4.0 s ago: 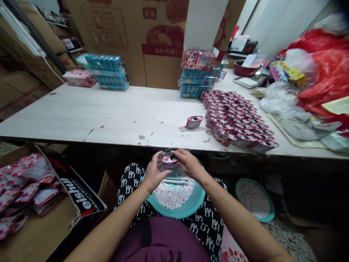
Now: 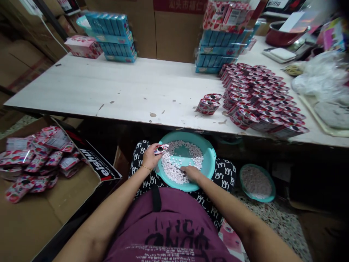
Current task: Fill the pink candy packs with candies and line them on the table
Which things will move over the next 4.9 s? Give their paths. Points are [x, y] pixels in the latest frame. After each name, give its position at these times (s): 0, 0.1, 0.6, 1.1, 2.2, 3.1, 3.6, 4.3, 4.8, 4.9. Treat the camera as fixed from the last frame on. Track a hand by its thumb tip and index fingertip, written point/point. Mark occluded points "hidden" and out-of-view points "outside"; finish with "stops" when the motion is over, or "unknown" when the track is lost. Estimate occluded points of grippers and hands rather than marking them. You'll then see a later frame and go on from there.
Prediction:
narrow metal scoop: [176, 167] [177, 167] [184, 156] [191, 153] [184, 166] [179, 166] [179, 156] [185, 161] [182, 157] [184, 157]
pink candy pack: [161, 149] [161, 149] [170, 153] [167, 152] [206, 112] stops
pink candy pack: hidden hidden hidden hidden hidden [77, 177] [96, 167] [161, 151] [169, 155] [171, 155]
left hand: [164, 152]/[161, 145] [163, 153]/[161, 146] [168, 157]/[171, 150] [170, 156]/[167, 149] [71, 168]/[63, 164] [79, 175]/[73, 174] [93, 169]/[94, 158] [162, 155]/[161, 147] [169, 159]/[173, 152] [169, 159]/[173, 152]
right hand: [185, 173]/[181, 172] [188, 173]/[184, 171] [194, 157]/[191, 161] [203, 154]/[199, 159] [195, 155]/[193, 156] [188, 173]/[185, 170] [189, 165]/[186, 161] [200, 169]/[192, 170] [195, 161]/[191, 164] [195, 160]/[191, 163]

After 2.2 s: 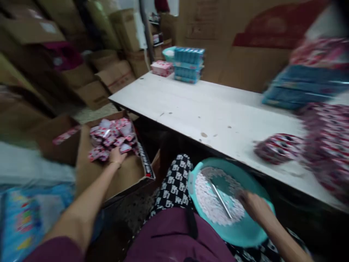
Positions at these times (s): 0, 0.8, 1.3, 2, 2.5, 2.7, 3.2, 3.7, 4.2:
narrow metal scoop: [221, 200] [211, 195] [215, 185] [224, 195] [224, 189] [227, 191] [207, 189] [217, 193] [225, 193]
pink candy pack: hidden [126, 161] [150, 163] [202, 172] [208, 180] [210, 181] [204, 172] [204, 174] [208, 180]
left hand: [127, 153]/[123, 148] [128, 160]/[125, 157] [149, 164]/[150, 154] [202, 177]/[203, 169] [206, 184]/[214, 179] [206, 184]/[214, 178] [205, 177]/[203, 169] [203, 178]/[205, 170] [205, 184]/[211, 177]
right hand: [239, 195]/[236, 194] [220, 209]/[216, 204] [225, 201]/[221, 195] [245, 216]/[232, 211] [245, 204]/[237, 205] [246, 203]/[238, 204] [219, 206]/[214, 199] [238, 213]/[230, 208] [249, 208]/[241, 210]

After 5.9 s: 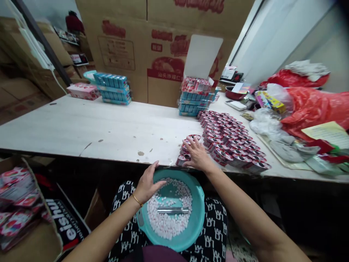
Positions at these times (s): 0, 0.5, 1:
pink candy pack: [195, 138] [195, 122] [194, 112]
pink candy pack: [190, 144] [191, 126] [192, 115]
pink candy pack: [187, 151] [189, 131] [190, 119]
pink candy pack: [183, 160] [187, 137] [189, 123]
left hand: [164, 182]/[159, 163] [178, 158]/[175, 143] [177, 158]/[177, 144]

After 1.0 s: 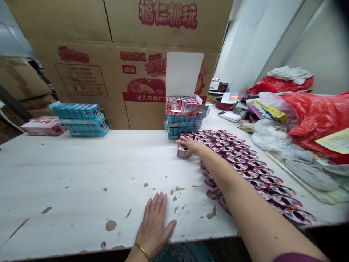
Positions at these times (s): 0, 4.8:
left hand: [171, 221]/[168, 196] outside

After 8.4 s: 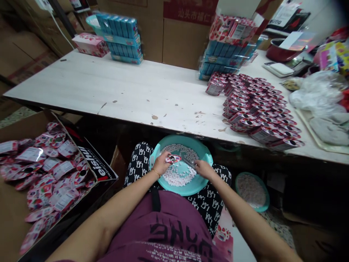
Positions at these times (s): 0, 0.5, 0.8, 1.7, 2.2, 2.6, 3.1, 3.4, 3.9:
narrow metal scoop: [189, 164] [182, 169] [182, 169] [182, 169] [182, 169] [172, 172] [171, 177] [181, 162] [173, 177]
pink candy pack: [173, 159] [175, 158] [176, 158] [188, 152] [241, 131] stops
pink candy pack: hidden hidden hidden hidden hidden [69, 197] [86, 179] [149, 163] [150, 160]
left hand: [170, 162]/[171, 155] [174, 162]/[174, 154] [178, 163]/[178, 155] [185, 160]/[182, 142] unknown
right hand: [197, 166]/[194, 167] [178, 163]/[175, 149] [180, 163]/[179, 147] [196, 155]/[192, 143] [229, 143]/[227, 135] [181, 177]/[180, 178] [181, 181]/[180, 183] [194, 162]/[192, 162] [184, 179]/[180, 180]

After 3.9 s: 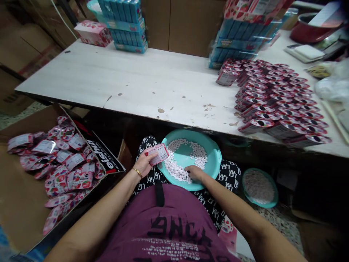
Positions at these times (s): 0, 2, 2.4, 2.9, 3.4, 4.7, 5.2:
narrow metal scoop: [179, 171] [177, 170] [193, 154] [191, 153] [191, 159] [185, 157] [180, 168]
pink candy pack: [156, 154] [166, 147] [171, 147] [174, 148] [172, 146] hidden hidden
left hand: [158, 153]/[158, 147] [162, 146]/[165, 143] [167, 146]/[169, 142] [171, 147]/[172, 143] [168, 145]/[170, 143] unknown
right hand: [191, 174]/[186, 175] [188, 173]/[184, 171] [208, 163]/[200, 162] [204, 157]/[203, 162] [203, 162]/[199, 161] [203, 117]/[199, 117] [192, 170]/[189, 173]

